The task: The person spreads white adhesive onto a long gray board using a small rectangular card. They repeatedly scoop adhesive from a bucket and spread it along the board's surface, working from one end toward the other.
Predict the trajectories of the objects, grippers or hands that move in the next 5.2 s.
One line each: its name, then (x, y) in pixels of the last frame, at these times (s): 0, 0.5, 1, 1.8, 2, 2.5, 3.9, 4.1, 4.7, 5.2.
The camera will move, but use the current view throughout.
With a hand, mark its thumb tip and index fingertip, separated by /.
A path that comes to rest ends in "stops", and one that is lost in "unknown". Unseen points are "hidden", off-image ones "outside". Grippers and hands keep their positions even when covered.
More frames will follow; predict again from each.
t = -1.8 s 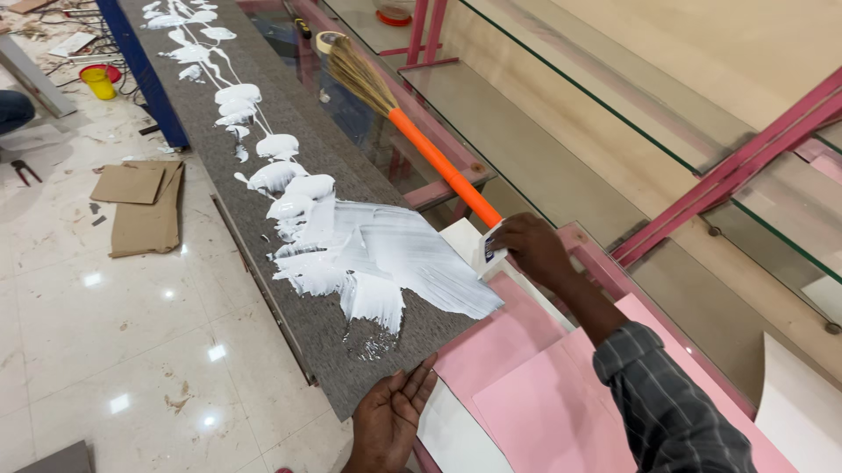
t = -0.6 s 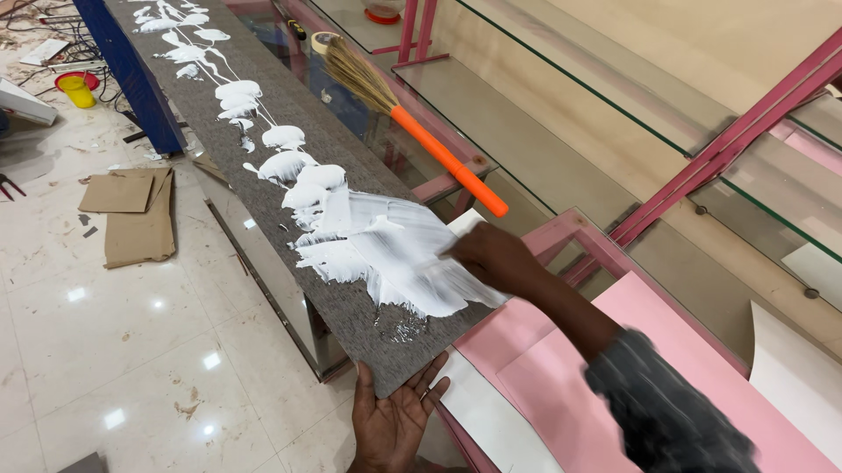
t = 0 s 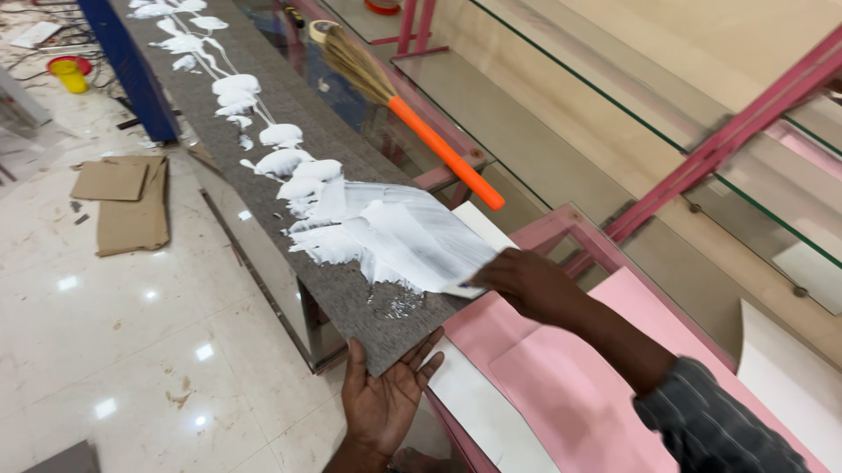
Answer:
long gray board: (297, 179) (301, 179) (295, 178) (300, 182) (304, 179) (313, 184) (323, 185) stops
small white spreader card with blue logo: (463, 286) (466, 265) (484, 283) (416, 273) (437, 343) (447, 356) (416, 253) (393, 236) (364, 237) (405, 284)
left hand: (350, 338)/(400, 310) (350, 340)/(394, 311) (349, 337)/(392, 310) (367, 343)/(415, 325) (363, 342)/(409, 326) (373, 344)/(403, 330) (353, 345)/(403, 328) (349, 342)/(403, 329) (342, 346)/(396, 329) (338, 352)/(397, 340)
right hand: (494, 288)/(474, 283) (491, 273)/(474, 259) (516, 286)/(497, 276) (434, 279)/(423, 275) (472, 349)/(448, 338) (480, 359)/(464, 346) (436, 265)/(426, 255) (409, 248)/(400, 240) (386, 246)/(370, 239) (427, 296)/(409, 287)

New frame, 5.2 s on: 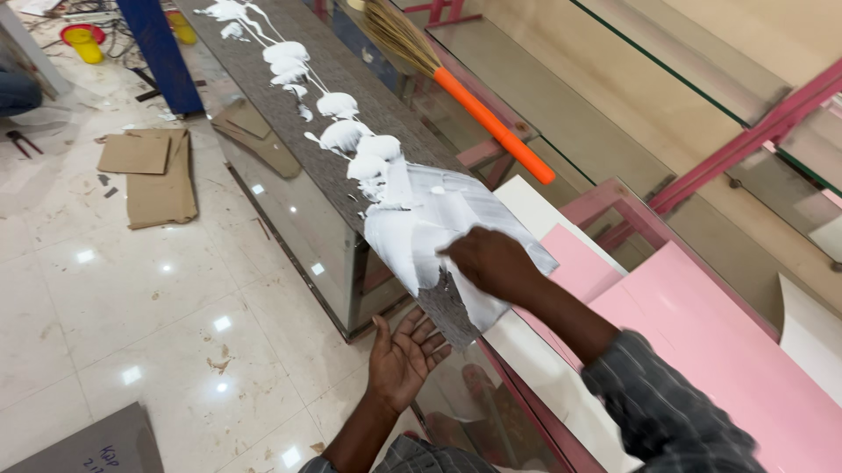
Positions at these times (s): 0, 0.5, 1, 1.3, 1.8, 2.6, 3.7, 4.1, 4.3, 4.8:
long gray board: (359, 152) (361, 151) (367, 153) (369, 152) (358, 153) (358, 148) (350, 149) (350, 142) (346, 142) (335, 147)
small white spreader card with blue logo: (441, 252) (460, 290) (419, 294) (463, 337) (480, 347) (493, 308) (548, 287) (447, 369) (535, 268) (534, 283)
left hand: (373, 315)/(427, 307) (373, 311)/(429, 304) (379, 313)/(431, 307) (381, 310)/(438, 308) (384, 303)/(438, 294) (392, 300)/(445, 296) (398, 299)/(441, 295) (398, 303)/(438, 296) (397, 301)/(438, 296) (399, 301)/(432, 288)
right hand: (463, 265)/(445, 255) (481, 307)/(460, 295) (447, 302)/(431, 292) (494, 348)/(479, 331) (498, 375)/(480, 349) (522, 332)/(504, 316) (563, 307)/(555, 292) (493, 383)/(480, 361) (550, 287)/(550, 276) (556, 300)/(547, 288)

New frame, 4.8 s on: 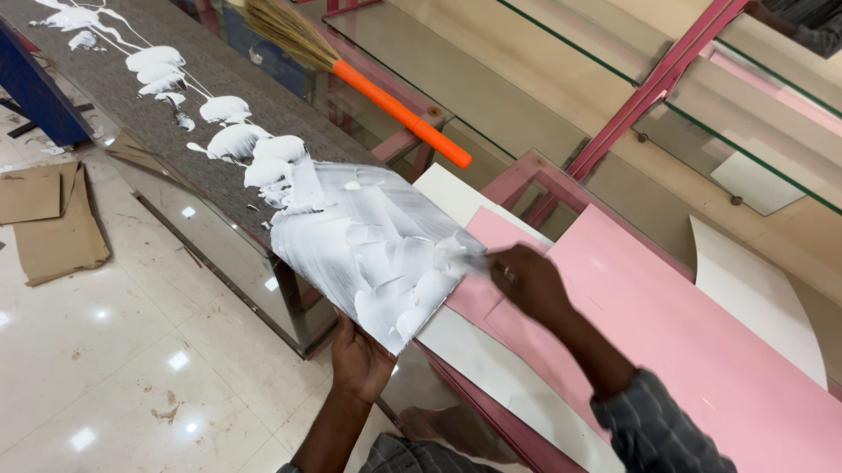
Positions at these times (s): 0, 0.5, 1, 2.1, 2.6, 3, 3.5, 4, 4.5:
long gray board: (263, 155) (272, 165) (277, 145) (277, 145) (277, 145) (288, 156) (343, 209) (355, 217) (345, 214)
small white spreader card with blue logo: (474, 263) (417, 286) (466, 256) (500, 16) (442, 115) (336, 247) (308, 229) (291, 198) (305, 207)
left hand: (340, 304)/(372, 285) (356, 325)/(381, 318) (277, 268)/(324, 275) (127, 231)/(165, 217) (99, 229)/(113, 230) (170, 110)/(204, 106) (325, 104)/(335, 102) (370, 115)/(366, 116) (357, 99)/(355, 116)
right hand: (496, 276)/(486, 266) (443, 295)/(433, 278) (477, 258)/(482, 248) (514, 20)/(520, 14) (448, 119)/(452, 128) (343, 252)/(345, 252) (307, 238)/(311, 240) (288, 208)/(290, 207) (304, 207)/(308, 217)

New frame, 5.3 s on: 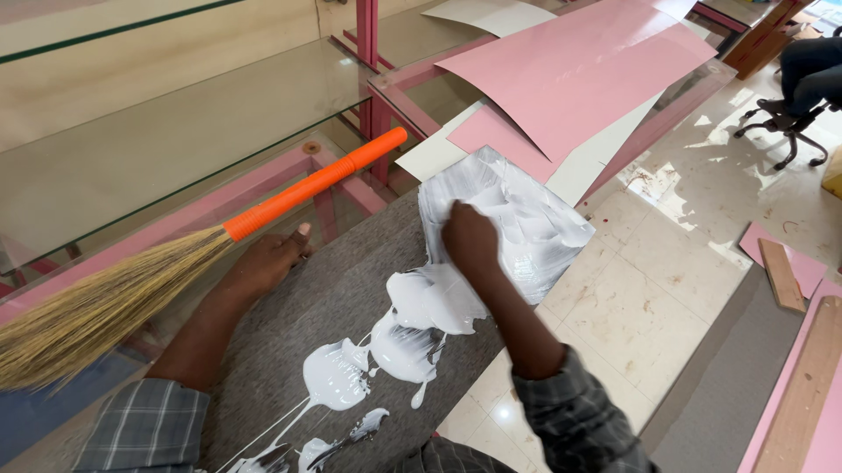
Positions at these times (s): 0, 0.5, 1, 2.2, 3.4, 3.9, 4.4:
long gray board: (366, 328) (366, 332) (367, 324) (382, 303) (381, 306) stops
small white spreader card with blue logo: (450, 210) (415, 274) (468, 189) (494, 159) (360, 187) (491, 209) (349, 227)
left hand: (304, 224)/(307, 253) (301, 218)/(311, 256) (307, 218)/(307, 259) (304, 218)/(302, 256) (290, 219)/(292, 244) (282, 237)/(277, 268) (256, 237)/(258, 270)
right hand: (451, 222)/(455, 216) (417, 302)/(427, 288) (473, 201)/(479, 197) (499, 167)/(501, 166) (385, 196)/(385, 195) (499, 209)/(502, 210) (374, 235)/(373, 227)

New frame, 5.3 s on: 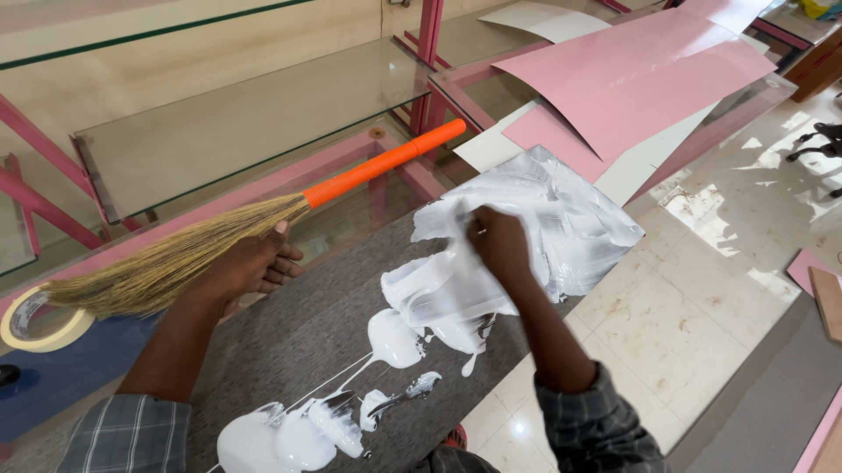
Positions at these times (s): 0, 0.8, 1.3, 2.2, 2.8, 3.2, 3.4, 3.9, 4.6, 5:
long gray board: (388, 322) (391, 309) (388, 308) (394, 305) (434, 294) (445, 288) (446, 276) (498, 229) (534, 210) (526, 203)
small white spreader card with blue logo: (462, 223) (413, 208) (369, 205) (375, 218) (623, 283) (677, 261) (690, 243) (722, 176) (762, 141) (725, 149)
left hand: (280, 221)/(296, 259) (283, 233)/(289, 259) (280, 231)/(293, 259) (296, 239)/(303, 263) (323, 262)/(330, 260) (319, 249)/(326, 245) (318, 234)/(326, 231) (385, 178)/(388, 184) (446, 147)/(445, 158) (473, 130)/(471, 144)
right hand: (474, 225)/(471, 224) (428, 217)/(427, 212) (379, 225)/(379, 225) (405, 216)/(406, 208) (642, 289)/(624, 276) (700, 267)/(679, 249) (718, 247)/(698, 229) (751, 173)/(732, 155) (782, 144)/(778, 129) (740, 151)/(735, 136)

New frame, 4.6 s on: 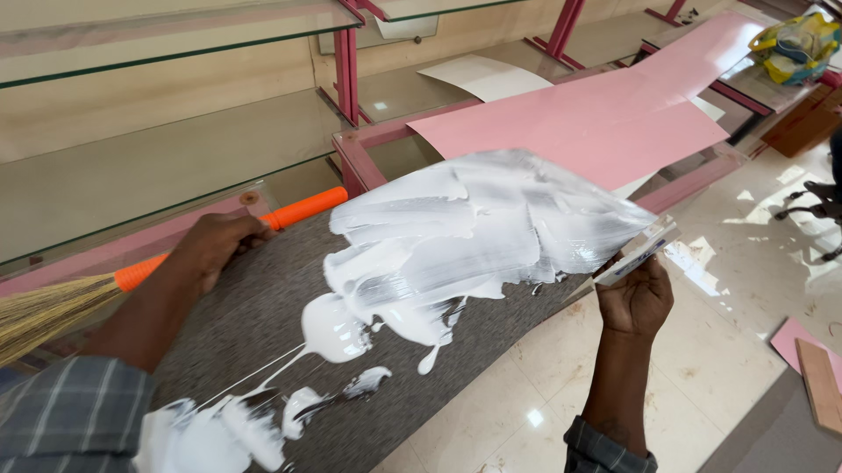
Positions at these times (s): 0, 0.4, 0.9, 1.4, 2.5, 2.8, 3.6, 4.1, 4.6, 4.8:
long gray board: (355, 315) (376, 295) (391, 297) (329, 356) (269, 413) (313, 360) (336, 345) stops
small white spreader card with blue logo: (635, 252) (617, 245) (601, 268) (543, 269) (463, 286) (470, 310) (490, 324) (528, 285) (415, 280) (410, 262)
left hand: (263, 230)/(268, 240) (314, 208)/(314, 222) (326, 209)/(329, 233) (347, 225)/(344, 238) (209, 317)/(179, 344) (205, 298)/(181, 322) (203, 317)/(203, 326) (218, 299)/(214, 311) (217, 285)/(214, 297) (215, 288)/(212, 303)
right hand: (657, 258)/(651, 240) (633, 251)/(628, 233) (622, 278)/(610, 264) (559, 261)/(549, 254) (481, 285)/(474, 278) (490, 308)/(486, 298) (510, 325)/(506, 314) (546, 282)/(546, 275) (418, 292)/(422, 281) (429, 273)/(430, 260)

